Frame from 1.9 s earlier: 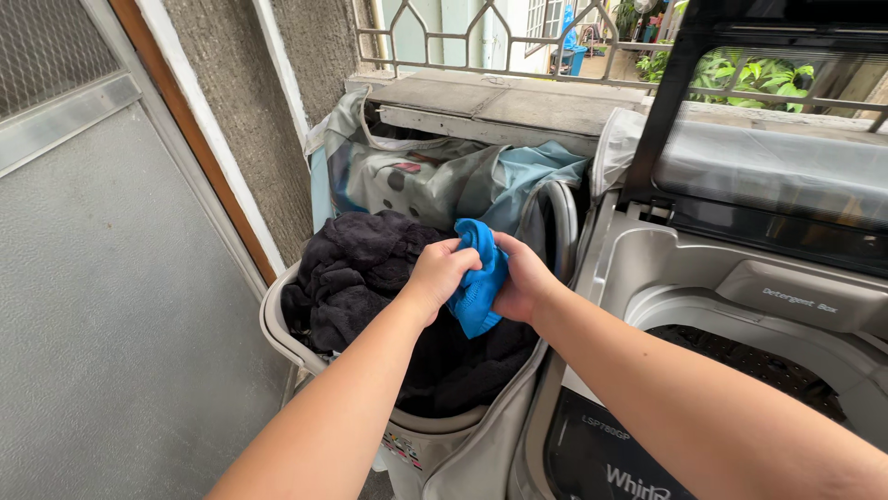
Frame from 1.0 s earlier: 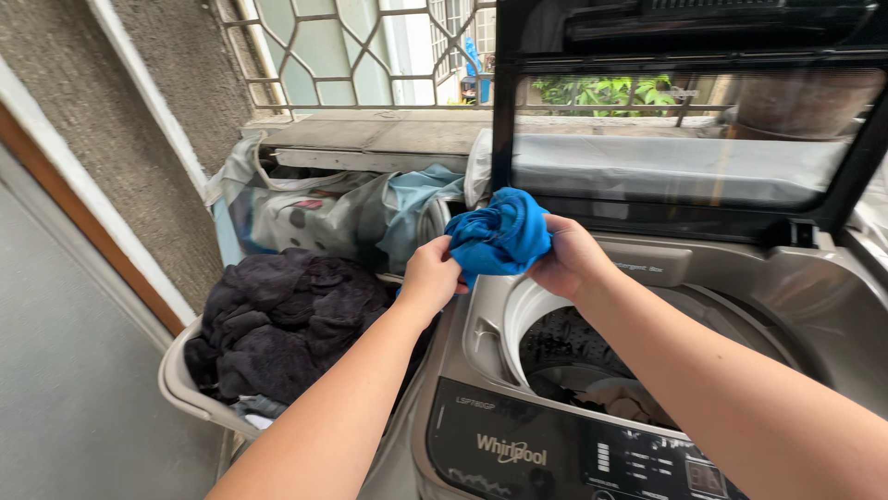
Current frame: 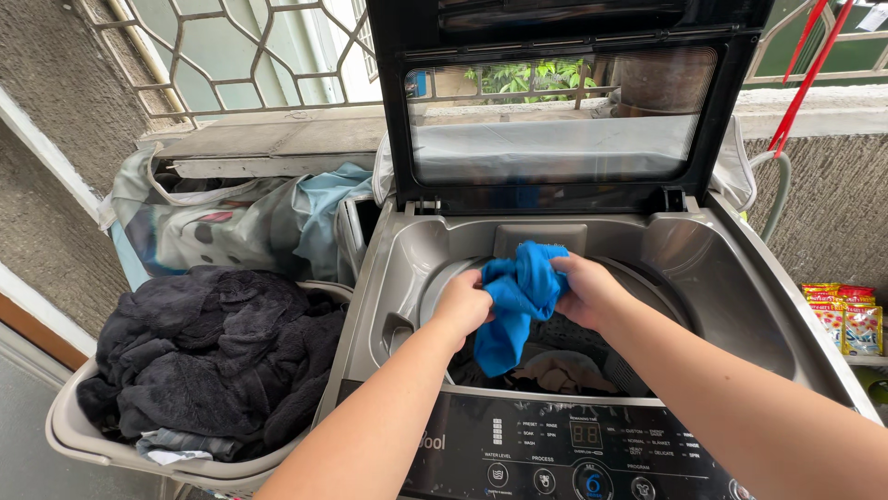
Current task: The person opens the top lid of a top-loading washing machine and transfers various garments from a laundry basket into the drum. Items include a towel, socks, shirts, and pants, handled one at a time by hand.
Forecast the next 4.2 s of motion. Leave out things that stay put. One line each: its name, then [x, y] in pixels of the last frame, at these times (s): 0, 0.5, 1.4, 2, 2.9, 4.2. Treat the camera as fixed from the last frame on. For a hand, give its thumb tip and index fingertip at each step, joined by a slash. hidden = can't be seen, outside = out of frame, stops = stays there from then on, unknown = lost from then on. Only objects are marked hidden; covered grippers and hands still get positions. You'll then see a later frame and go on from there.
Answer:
bright blue cloth: [516, 299] [505, 369] stops
large dark plush towel: [222, 354] [222, 354] [222, 354] [222, 354] [236, 341] [270, 314]
left hand: [495, 295]/[496, 280] [476, 304]/[464, 279] [309, 295]/[305, 276] [315, 341]/[307, 326] [268, 278]/[266, 275] [366, 291]/[282, 196]
right hand: [547, 260]/[534, 252] [520, 287]/[517, 287] [363, 261]/[361, 265] [327, 280]/[327, 276] [321, 276]/[327, 269] [376, 167]/[371, 166]

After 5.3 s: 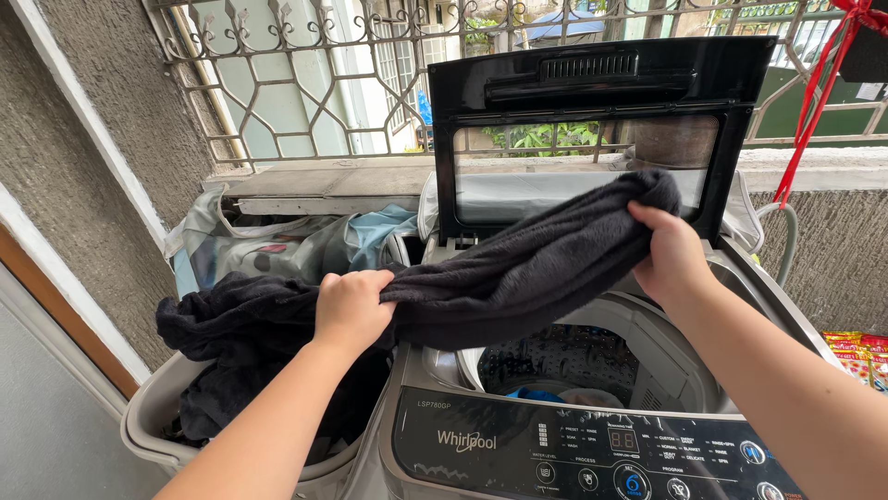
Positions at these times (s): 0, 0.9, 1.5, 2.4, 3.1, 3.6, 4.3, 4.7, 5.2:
large dark plush towel: [402, 303] [386, 321] [449, 310] [446, 319] [455, 260] [478, 263] [473, 276] [481, 278] [479, 266]
left hand: [398, 300]/[391, 287] [488, 286]/[482, 256] [427, 336]/[401, 252] [376, 385]/[389, 287] [407, 225]/[415, 192] [489, 243]/[495, 212] [462, 335]/[426, 225] [428, 321]/[411, 255] [422, 257]/[413, 212]
right hand: [639, 201]/[626, 200] [484, 292]/[480, 258] [580, 229]/[573, 206] [603, 281]/[598, 264] [588, 321]/[589, 270] [499, 280]/[550, 157] [560, 235]/[561, 199] [590, 242]/[588, 204] [595, 299]/[607, 254]

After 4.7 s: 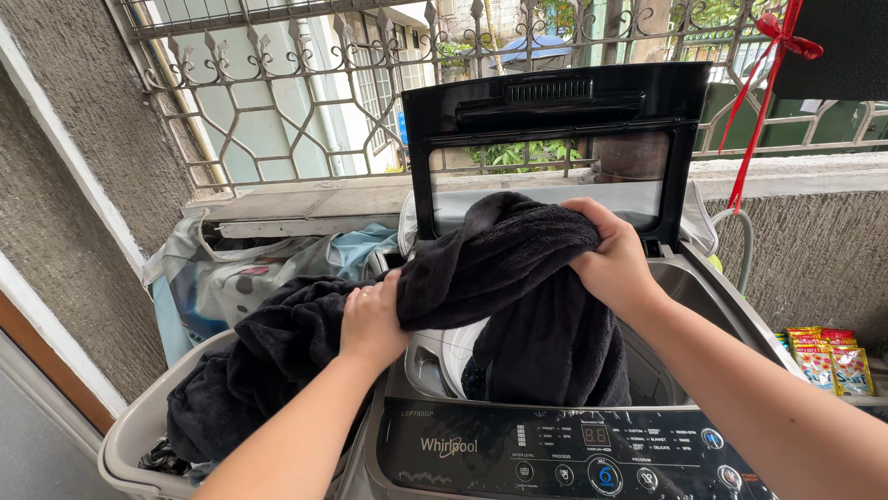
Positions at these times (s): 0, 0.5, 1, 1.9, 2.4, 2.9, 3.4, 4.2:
large dark plush towel: [458, 285] [455, 273] [465, 289] [448, 294] [458, 288] [481, 274] [478, 287] [478, 289]
left hand: [412, 329]/[393, 267] [404, 268]/[394, 226] [449, 255]/[455, 218] [489, 330]/[456, 236] [434, 321]/[392, 239] [430, 268]/[429, 218] [462, 270]/[474, 215] [500, 349]/[456, 247]
right hand: [555, 248]/[552, 214] [565, 301]/[575, 259] [504, 308]/[525, 213] [526, 268]/[519, 222] [540, 267]/[534, 221] [573, 294]/[571, 240] [498, 324]/[521, 204] [529, 256]/[529, 210]

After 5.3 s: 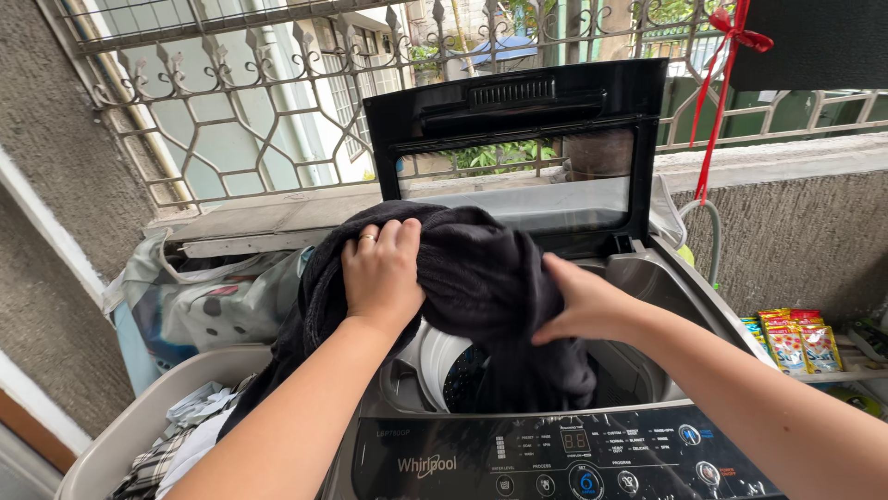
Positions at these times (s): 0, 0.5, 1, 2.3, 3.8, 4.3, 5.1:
large dark plush towel: [458, 285] [464, 301] [469, 307] [491, 287] [527, 293] [536, 286] [543, 310]
left hand: [403, 269]/[412, 229] [471, 264]/[479, 228] [480, 286]/[485, 228] [418, 264]/[411, 212] [506, 315]/[450, 218] [440, 278]/[432, 242] [489, 255]/[486, 232]
right hand: [533, 338]/[533, 258] [475, 319]/[499, 194] [499, 291]/[497, 222] [547, 311]/[543, 240] [553, 259]/[568, 200] [573, 272]/[590, 210] [558, 289]/[609, 252]

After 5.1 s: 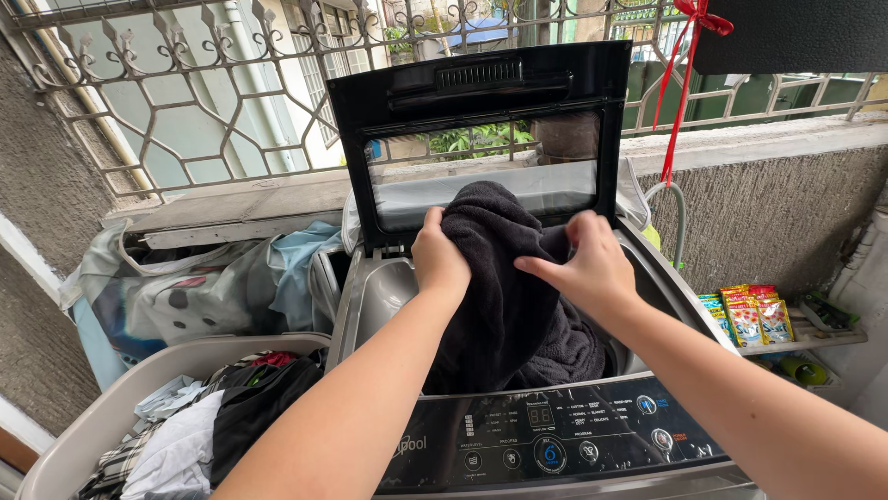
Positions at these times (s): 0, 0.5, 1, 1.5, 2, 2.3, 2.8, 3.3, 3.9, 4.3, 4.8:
large dark plush towel: [499, 292] [507, 288] [502, 319] [498, 338] [497, 349] [491, 341] [464, 371] stops
left hand: [451, 240]/[449, 216] [466, 231]/[482, 223] [464, 324]/[441, 265] [461, 352]/[469, 289] [490, 375]/[479, 317] [498, 378]/[476, 329] [493, 364]/[467, 314] [444, 331]/[412, 276] [316, 340]/[276, 295] [272, 374]/[230, 331] [270, 419]/[247, 365]
right hand: [518, 271]/[568, 234] [518, 302]/[519, 214] [529, 316]/[506, 270] [519, 341]/[487, 301] [502, 393]/[490, 334] [499, 389]/[498, 346] [488, 369]/[485, 322] [438, 335]/[425, 283] [324, 347]/[317, 289] [283, 365]/[278, 309] [279, 385]/[271, 331]

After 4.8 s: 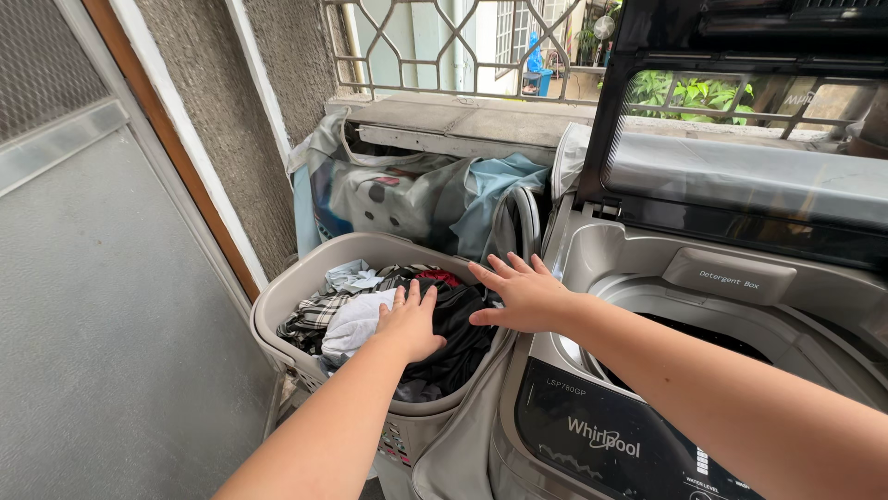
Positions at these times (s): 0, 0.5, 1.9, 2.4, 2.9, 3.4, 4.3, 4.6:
smooth black garment: [451, 340] [454, 332] [512, 266] [582, 246] [628, 274] [614, 300] [671, 322] [687, 324]
left hand: [441, 346]/[431, 285] [423, 330]/[434, 302] [533, 279]/[492, 199] [542, 328]/[496, 234] [517, 304]/[525, 276] [537, 260]/[558, 233] [627, 266]/[650, 245] [663, 297]/[664, 237]
right hand: [472, 323]/[471, 263] [472, 327]/[470, 268] [531, 206]/[521, 220] [675, 140]/[643, 147] [769, 196]/[736, 200] [716, 297]/[715, 293] [623, 314]/[660, 222] [676, 295]/[667, 254]

